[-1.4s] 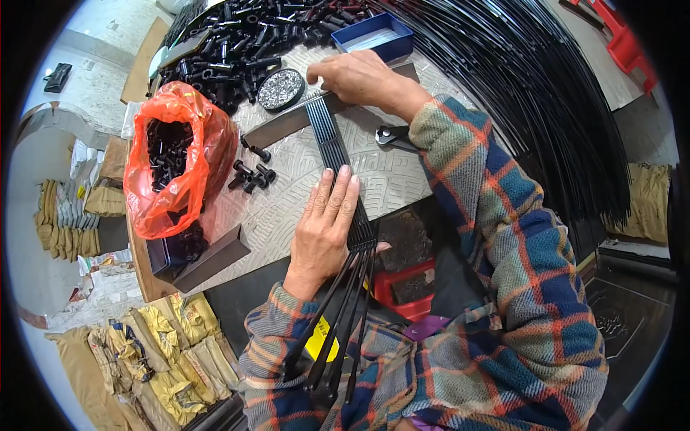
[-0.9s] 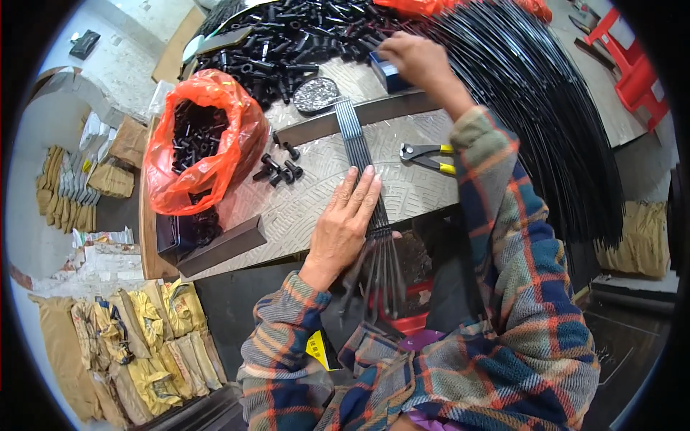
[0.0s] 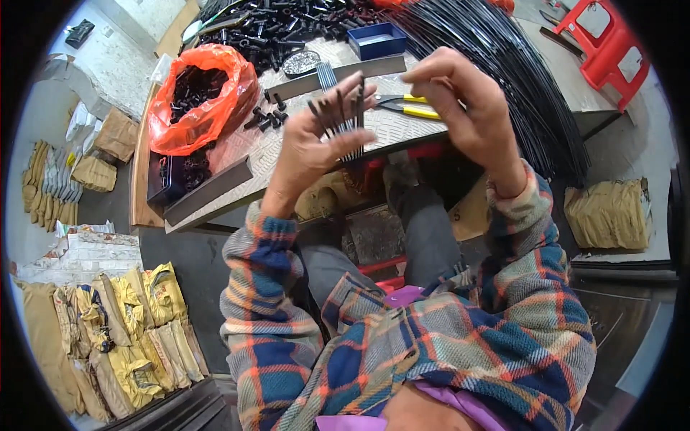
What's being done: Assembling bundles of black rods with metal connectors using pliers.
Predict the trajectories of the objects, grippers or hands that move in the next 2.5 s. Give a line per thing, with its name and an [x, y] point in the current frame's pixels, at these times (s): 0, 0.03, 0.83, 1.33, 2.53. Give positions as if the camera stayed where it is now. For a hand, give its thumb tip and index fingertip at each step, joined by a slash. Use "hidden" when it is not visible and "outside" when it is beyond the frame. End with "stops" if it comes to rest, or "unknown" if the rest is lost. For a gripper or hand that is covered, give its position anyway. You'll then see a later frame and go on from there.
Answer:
bundle of black rods: [347, 131] [349, 147] [351, 139] [355, 140] [376, 183]
left hand: [373, 144]/[353, 85] [368, 132]/[355, 80] [355, 91]/[364, 72] [368, 115]/[370, 93] [367, 165]/[378, 137]
right hand: [421, 75]/[404, 61] [419, 82]/[406, 70] [399, 86]/[373, 69] [390, 90]/[386, 80] [447, 254]/[431, 246]

